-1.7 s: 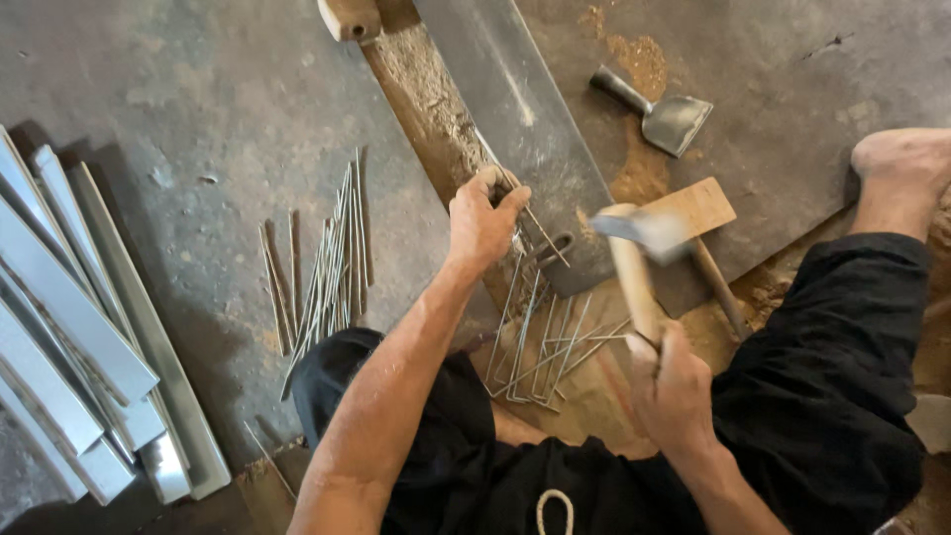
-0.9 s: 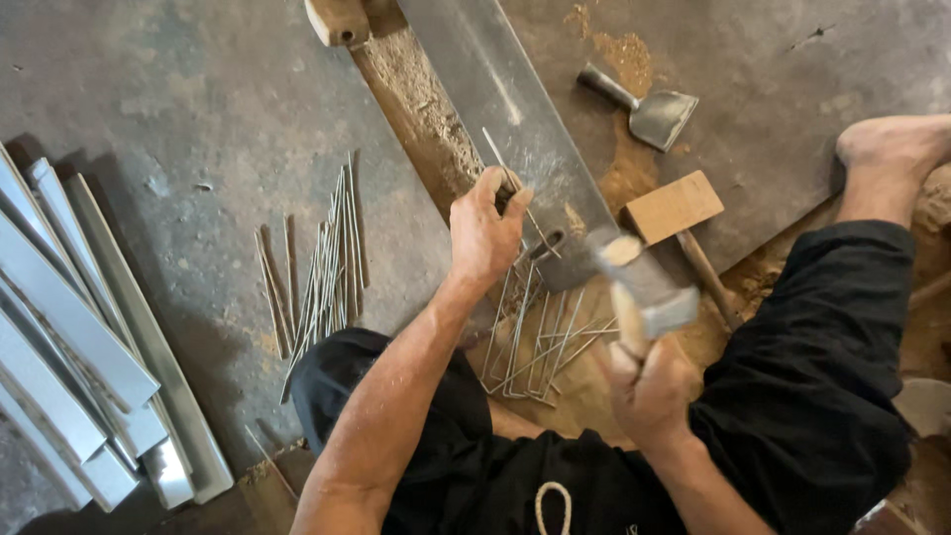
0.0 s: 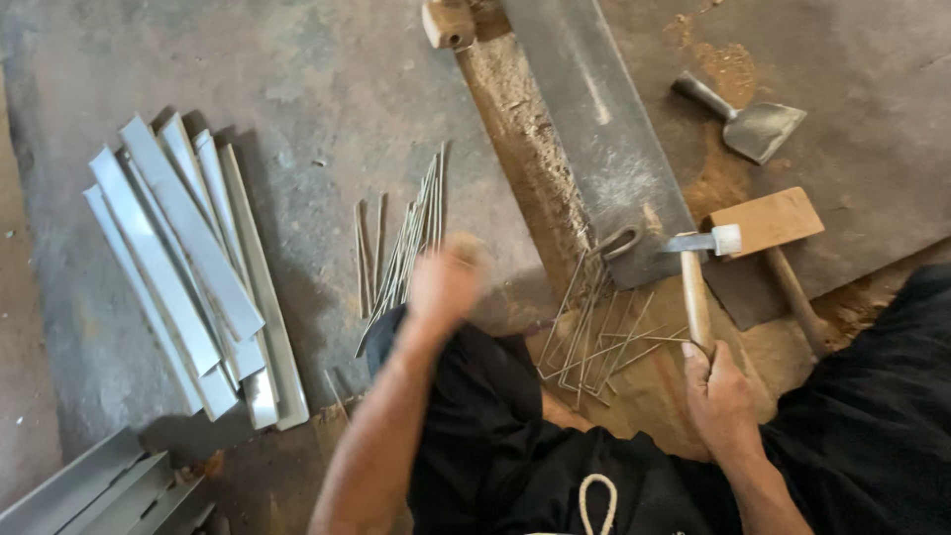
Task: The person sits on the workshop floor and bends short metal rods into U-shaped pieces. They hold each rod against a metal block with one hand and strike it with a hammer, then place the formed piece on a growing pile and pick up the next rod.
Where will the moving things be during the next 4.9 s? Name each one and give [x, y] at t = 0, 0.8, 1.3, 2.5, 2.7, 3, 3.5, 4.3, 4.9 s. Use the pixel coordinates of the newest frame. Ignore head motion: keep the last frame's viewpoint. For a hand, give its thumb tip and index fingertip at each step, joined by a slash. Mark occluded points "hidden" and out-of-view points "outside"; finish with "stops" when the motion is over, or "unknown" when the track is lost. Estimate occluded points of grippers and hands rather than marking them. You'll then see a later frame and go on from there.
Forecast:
metal hammer with wooden handle: [695, 282] [691, 284] [699, 290] [707, 313] [671, 280] [673, 279] [720, 306] [704, 292] [677, 223]
thin metal rod: hidden [402, 189] [582, 212] [589, 208] [591, 203] [596, 199] [607, 195] [579, 201] [595, 181]
left hand: [473, 255]/[462, 256] [409, 197]/[377, 160] [588, 200]/[587, 202] [597, 198]/[593, 205] [600, 196]/[593, 201] [604, 192]/[597, 196] [617, 192]/[606, 192] [588, 199]/[589, 197] [610, 165]/[590, 174]
right hand: [691, 350]/[703, 356] [689, 348]/[704, 354] [702, 356]/[715, 369] [694, 346]/[715, 353] [685, 352]/[704, 357] [681, 354]/[699, 358] [694, 350]/[708, 344] [696, 363]/[699, 365] [685, 290]/[691, 264]

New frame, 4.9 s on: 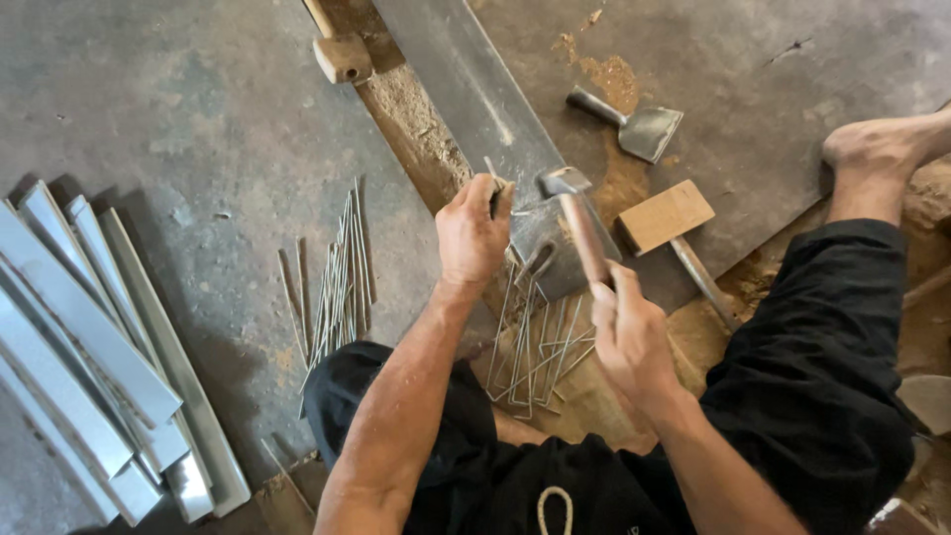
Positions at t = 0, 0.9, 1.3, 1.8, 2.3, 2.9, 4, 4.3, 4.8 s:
metal hammer with wooden handle: [582, 230] [621, 268] [628, 275] [630, 287] [601, 290] [599, 281] [585, 278] [584, 281] [617, 281]
thin metal rod: [291, 306] [283, 304] [241, 251] [484, 213] [498, 231] [496, 231] [501, 216] [505, 215] [491, 220]
left hand: [513, 184]/[496, 195] [282, 289]/[270, 295] [270, 260]/[263, 255] [484, 205]/[483, 207] [502, 223]/[498, 228] [501, 224]/[499, 230] [512, 216]/[501, 220] [517, 213]/[507, 220] [500, 222]/[500, 219]
right hand: [600, 292]/[602, 267] [639, 319]/[641, 302] [644, 324]/[633, 318] [649, 353]/[654, 351] [624, 343]/[634, 345] [624, 337]/[647, 341] [608, 344]/[631, 343] [605, 343]/[628, 344] [624, 342]/[637, 351]

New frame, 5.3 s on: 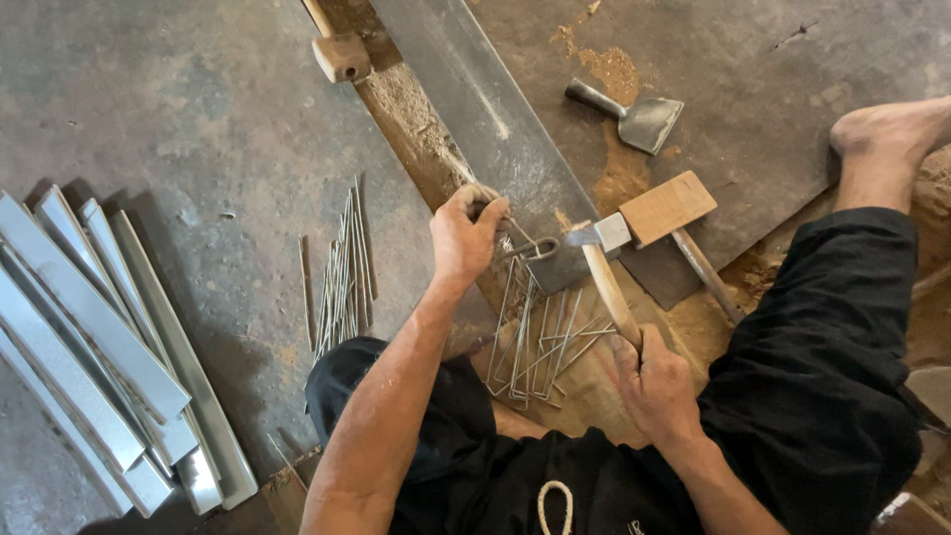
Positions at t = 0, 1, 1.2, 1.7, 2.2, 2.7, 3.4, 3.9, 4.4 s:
metal hammer with wooden handle: [606, 278] [623, 270] [626, 271] [623, 278] [621, 283] [594, 281] [615, 279] [626, 304] [604, 275]
thin metal rod: [308, 294] [302, 283] [301, 306] [481, 202] [500, 220] [502, 220] [508, 220] [511, 220] [516, 212]
left hand: [502, 201]/[501, 205] [310, 282]/[292, 288] [300, 270]/[287, 278] [483, 200]/[485, 198] [511, 215]/[507, 221] [516, 215]/[509, 224] [518, 214]/[511, 222] [522, 212]/[513, 220] [533, 212]/[515, 218]
right hand: [617, 342]/[628, 350] [625, 332]/[645, 342] [628, 335]/[650, 348] [629, 339]/[647, 350] [630, 343]/[648, 351] [613, 334]/[633, 341] [624, 335]/[639, 329] stops

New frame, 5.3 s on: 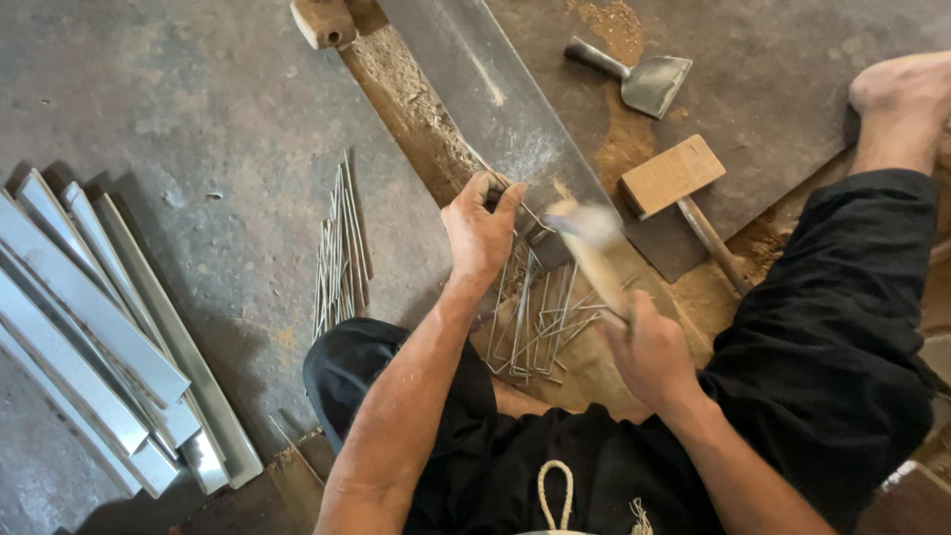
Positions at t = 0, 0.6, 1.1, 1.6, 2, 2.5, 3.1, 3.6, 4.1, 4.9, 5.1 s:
metal hammer with wooden handle: [597, 265] [630, 235] [628, 239] [620, 234] [618, 236] [632, 241] [588, 263] [590, 256] [662, 281] [592, 257] [639, 244]
thin metal rod: hidden hidden hidden hidden [241, 215] [486, 179] [511, 187] [514, 184] [518, 178] [520, 168] [508, 182]
left hand: [523, 184]/[513, 193] [512, 270]/[496, 255] [333, 278]/[320, 281] [312, 275]/[308, 274] [262, 221]/[255, 202] [492, 163]/[486, 170] [519, 177]/[509, 184] [523, 175]/[513, 183] [527, 171]/[516, 181] [542, 175]/[520, 180] [524, 177]/[516, 176]
right hand: [608, 313]/[629, 315] [633, 296]/[642, 305] [631, 302]/[645, 311] [622, 294]/[639, 307] [623, 300]/[636, 307] [643, 305]/[657, 315] [609, 324]/[625, 326] [607, 326]/[626, 329] [623, 316]/[641, 316] [607, 319]/[630, 316] [626, 310]/[642, 321]

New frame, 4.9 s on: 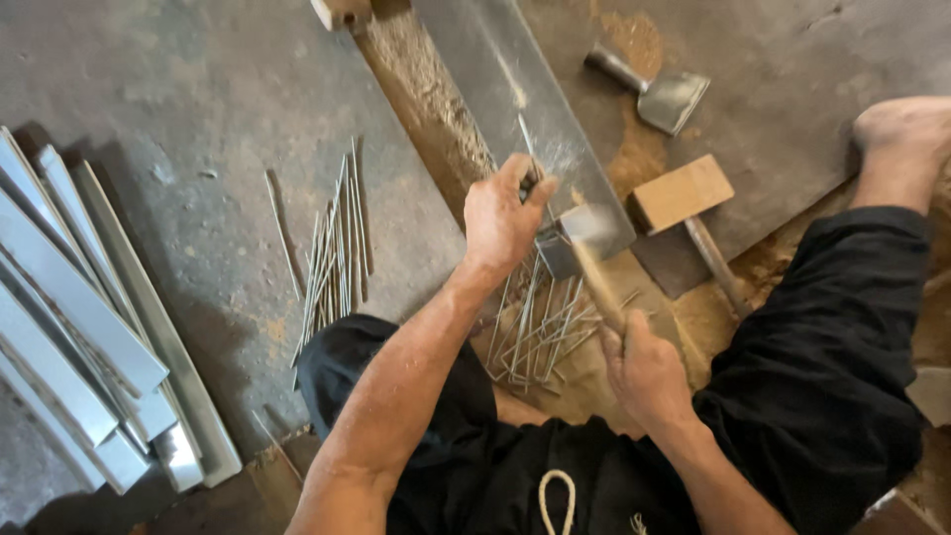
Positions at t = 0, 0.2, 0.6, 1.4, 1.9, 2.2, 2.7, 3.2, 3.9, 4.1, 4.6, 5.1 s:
metal hammer with wooden handle: [597, 267] [644, 257] [620, 262] [619, 266] [612, 275] [600, 273] [604, 271] [602, 268] [608, 271] [639, 258] [600, 266] [625, 268]
thin metal rod: hidden hidden hidden hidden [483, 169] [499, 195] [517, 183] [518, 181] [526, 173] [529, 170] [533, 167] [505, 188]
left hand: [558, 181]/[535, 184] [540, 181]/[532, 180] [495, 298]/[488, 278] [344, 223]/[340, 225] [488, 163]/[489, 158] [503, 189]/[503, 190] [528, 183]/[521, 187] [529, 183]/[521, 184] [537, 179]/[528, 180] [542, 178]/[531, 176] [552, 184]/[538, 181] [516, 199]/[518, 197]
right hand: [609, 330]/[631, 328] [628, 322]/[642, 334] [621, 325]/[633, 330] [620, 328]/[635, 337] [624, 342]/[635, 344] [615, 338]/[624, 335] [621, 334]/[634, 338] [618, 329]/[637, 334] [619, 331]/[639, 327] [630, 319]/[649, 321] [614, 326]/[638, 331] [624, 332]/[632, 334]

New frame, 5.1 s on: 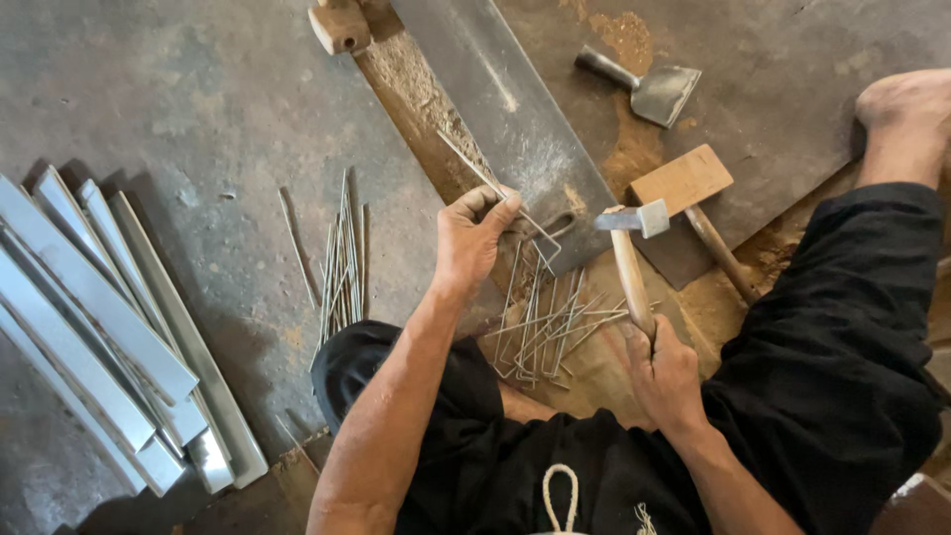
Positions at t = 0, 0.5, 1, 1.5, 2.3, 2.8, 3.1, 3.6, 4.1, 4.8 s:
metal hammer with wooden handle: [629, 263] [603, 254] [637, 247] [627, 266] [627, 267] [619, 271] [610, 261] [678, 293] [605, 253] [639, 261]
thin metal rod: [502, 192] [513, 172] hidden hidden hidden hidden hidden hidden hidden hidden
thin metal rod: [299, 248] [299, 248] [299, 248] [311, 187] [528, 175] [541, 175] [544, 164] [554, 158] [557, 148] [533, 150]
left hand: [513, 201]/[516, 200] [534, 176]/[525, 176] [330, 240]/[326, 243] [329, 206]/[297, 189] [533, 170]/[528, 175] [545, 168]/[539, 172] [555, 162]/[549, 166] [565, 162]/[559, 164] [575, 161]/[562, 159] [554, 157]/[553, 155]
right hand: [631, 326]/[639, 328] [618, 321]/[635, 320] [643, 316]/[663, 329] [636, 334]/[650, 330] [636, 336]/[651, 337] [618, 332]/[639, 334] [615, 338]/[629, 334] [623, 334]/[641, 325] [615, 333]/[629, 330] [625, 333]/[636, 331]

